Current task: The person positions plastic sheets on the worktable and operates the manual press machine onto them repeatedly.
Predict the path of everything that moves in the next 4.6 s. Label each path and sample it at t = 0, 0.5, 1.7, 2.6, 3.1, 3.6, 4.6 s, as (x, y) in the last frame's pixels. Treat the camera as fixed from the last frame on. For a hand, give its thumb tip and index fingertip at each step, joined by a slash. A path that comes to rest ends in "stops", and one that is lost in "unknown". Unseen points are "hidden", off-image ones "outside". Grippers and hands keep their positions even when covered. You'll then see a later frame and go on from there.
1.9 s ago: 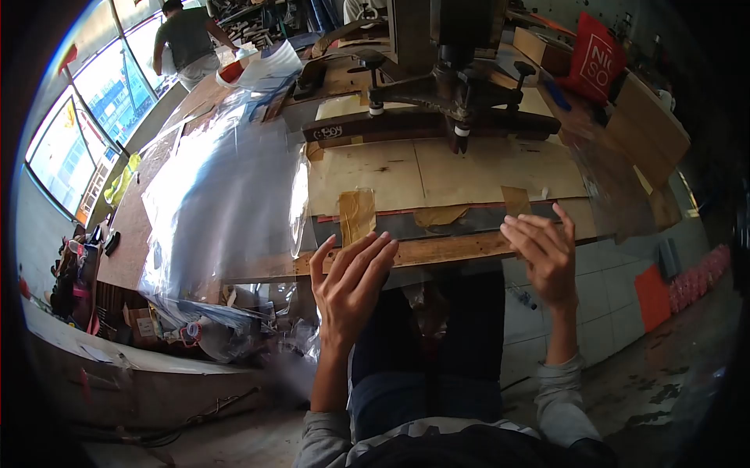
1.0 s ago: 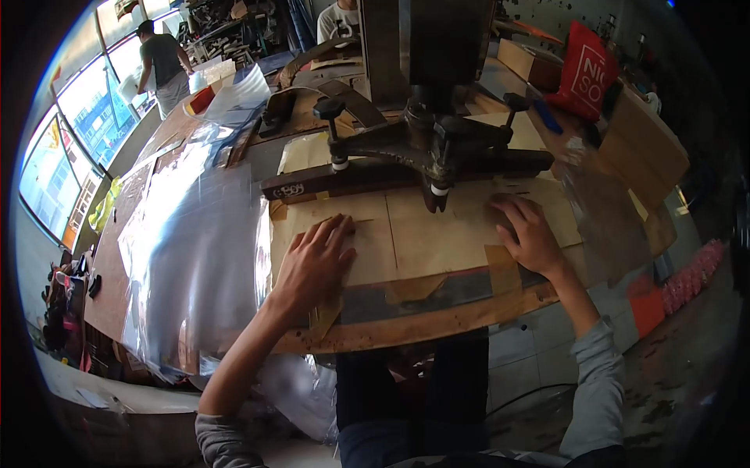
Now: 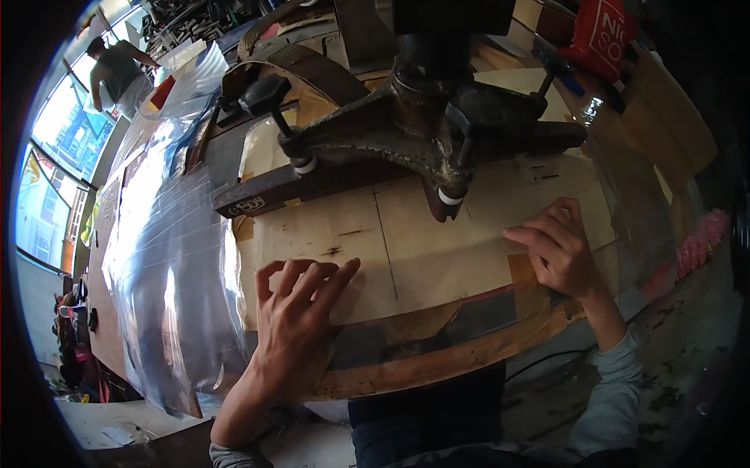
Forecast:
clear plastic sheet: (434, 287) (441, 300) (420, 277) (415, 273) (416, 272) (417, 271) (430, 270)
left hand: (339, 315)/(350, 265) (371, 360)/(360, 293) (355, 267)/(328, 228) (358, 269)/(323, 226) (353, 257)/(323, 221) (355, 266)/(321, 223) (356, 256)/(322, 216)
right hand: (526, 241)/(512, 234) (519, 302)/(530, 251) (515, 216)/(511, 189) (517, 212)/(508, 189) (520, 211)/(510, 187) (518, 217)/(513, 195) (518, 200)/(509, 178)

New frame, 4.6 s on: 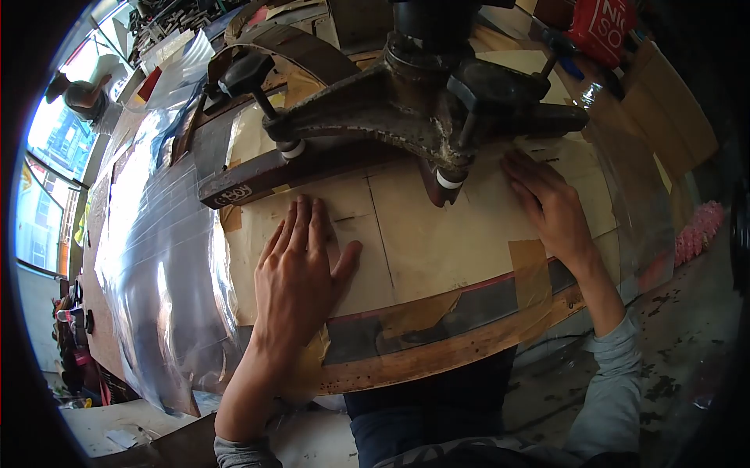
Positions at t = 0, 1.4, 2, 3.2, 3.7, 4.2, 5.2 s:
clear plastic sheet: (428, 257) (416, 254) (414, 256) (425, 254) (426, 315) (419, 315) (422, 301)
left hand: (349, 244)/(312, 202) (343, 237)/(313, 200) (342, 235)/(314, 198) (339, 233)/(314, 200) (368, 346)/(350, 315) (376, 378)/(364, 348) (373, 368)/(360, 351)
right hand: (518, 184)/(510, 161) (517, 194)/(507, 157) (516, 193)/(505, 159) (521, 192)/(516, 167) (511, 305)/(516, 275) (519, 353)/(520, 305) (519, 346)/(522, 302)

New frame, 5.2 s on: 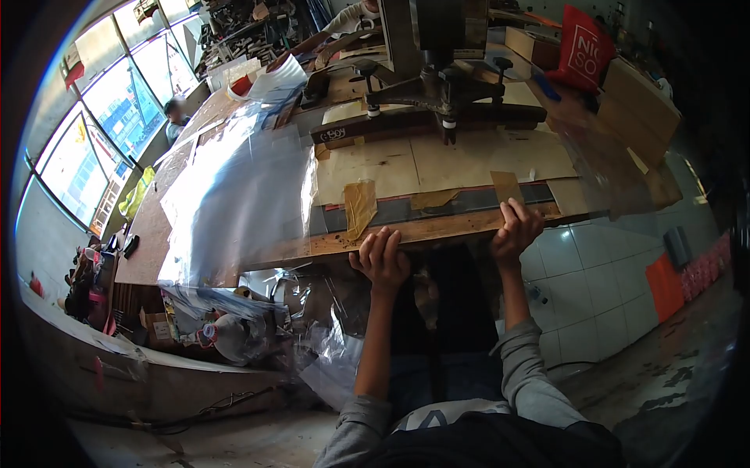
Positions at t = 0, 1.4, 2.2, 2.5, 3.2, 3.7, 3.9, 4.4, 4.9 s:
clear plastic sheet: (436, 187) (436, 187) (424, 179) (425, 175) (427, 248) (441, 264) (446, 271) (283, 191) (255, 218)
left hand: (400, 249)/(394, 232) (401, 249)/(395, 233) (395, 229)/(396, 221) (401, 229)/(403, 217) (377, 342)/(381, 343) (343, 310)/(335, 289) (374, 299)/(358, 274) (206, 211)/(173, 185) (196, 238)/(180, 211)
right hand: (504, 229)/(503, 205) (504, 229)/(503, 205) (493, 205)/(488, 193) (497, 199)/(496, 189) (529, 327)/(516, 290) (526, 270)/(527, 259) (535, 273)/(534, 253) (411, 161)/(406, 133) (346, 212)/(338, 193)

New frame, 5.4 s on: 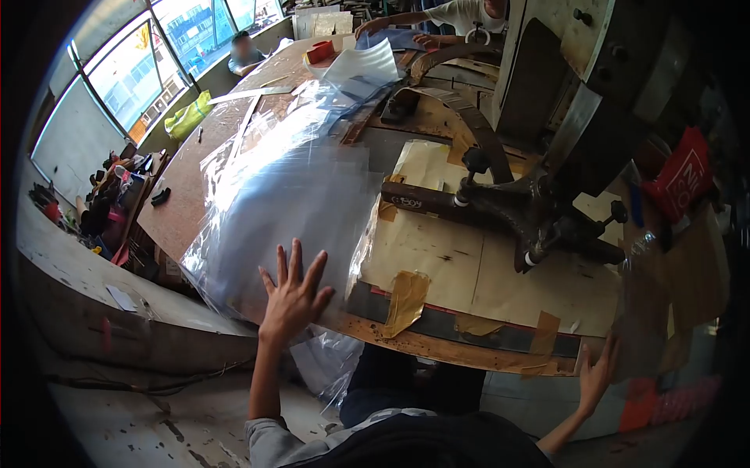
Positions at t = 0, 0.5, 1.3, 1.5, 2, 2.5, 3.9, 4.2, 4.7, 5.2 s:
clear plastic sheet: (639, 310) (639, 310) (650, 328) (645, 330) (648, 322) (640, 325) (680, 344) (634, 363) (497, 381) (481, 407)
left hand: (330, 291)/(321, 255) (455, 346)/(471, 325) (457, 336)/(468, 330) (453, 340)/(459, 334) (471, 347)/(460, 339) (452, 349)/(458, 344) (507, 396)/(521, 390) (555, 418)/(578, 367) (421, 377)/(422, 347) (420, 369)/(421, 327)
right hand: (597, 347)/(613, 333) (609, 345)/(625, 334) (622, 317)/(630, 306) (623, 278)/(629, 266) (631, 286)/(633, 280) (623, 267)/(628, 253) unknown

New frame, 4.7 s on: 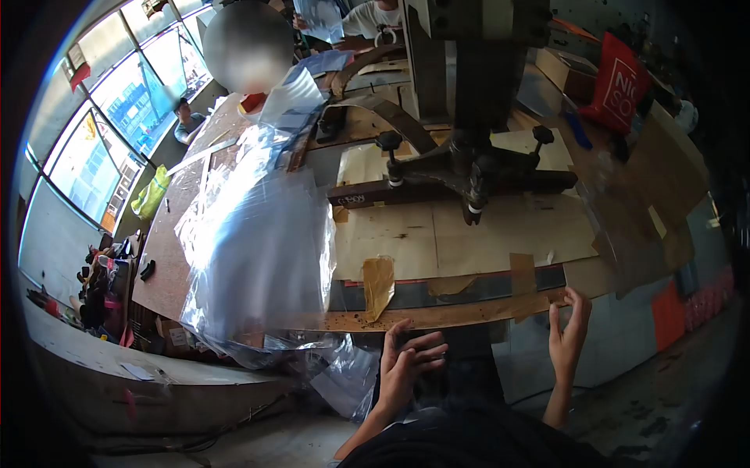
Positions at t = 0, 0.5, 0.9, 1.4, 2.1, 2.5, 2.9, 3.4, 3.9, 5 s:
clear plastic sheet: (486, 328) (478, 356) (462, 349) (461, 339) (461, 329) (459, 327) (467, 340) (465, 328) (466, 298) (463, 289)
left hand: (413, 348)/(406, 321) (402, 335)/(396, 302) (398, 342)/(377, 306) (391, 325)/(378, 291) (393, 313)/(383, 280) (391, 319)/(381, 285) (387, 333)/(387, 310) (382, 342)/(392, 318) (443, 323)/(443, 306) (443, 316)/(444, 297)
right hand: (554, 308)/(566, 289) (549, 332)/(561, 309) (547, 309)/(548, 294) (543, 296)/(544, 283) (540, 284)/(543, 270) (543, 285)/(542, 272) (549, 315)/(559, 293) (554, 317)/(563, 296) (488, 310)/(493, 291) (493, 312)/(493, 288)

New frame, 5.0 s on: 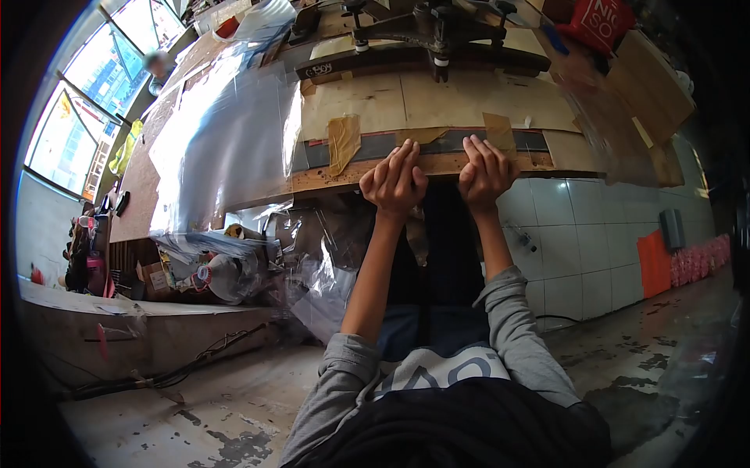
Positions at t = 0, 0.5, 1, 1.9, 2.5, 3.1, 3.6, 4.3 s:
clear plastic sheet: (434, 135) (436, 135) (436, 135) (433, 131) (426, 135) (424, 118) (438, 177) (428, 119)
left hand: (414, 162)/(414, 145) (414, 162)/(414, 144) (414, 162)/(414, 145) (415, 164)/(414, 146) (374, 194)/(383, 172) (378, 168)/(382, 145) (385, 263)/(391, 213) (362, 114)/(375, 99)

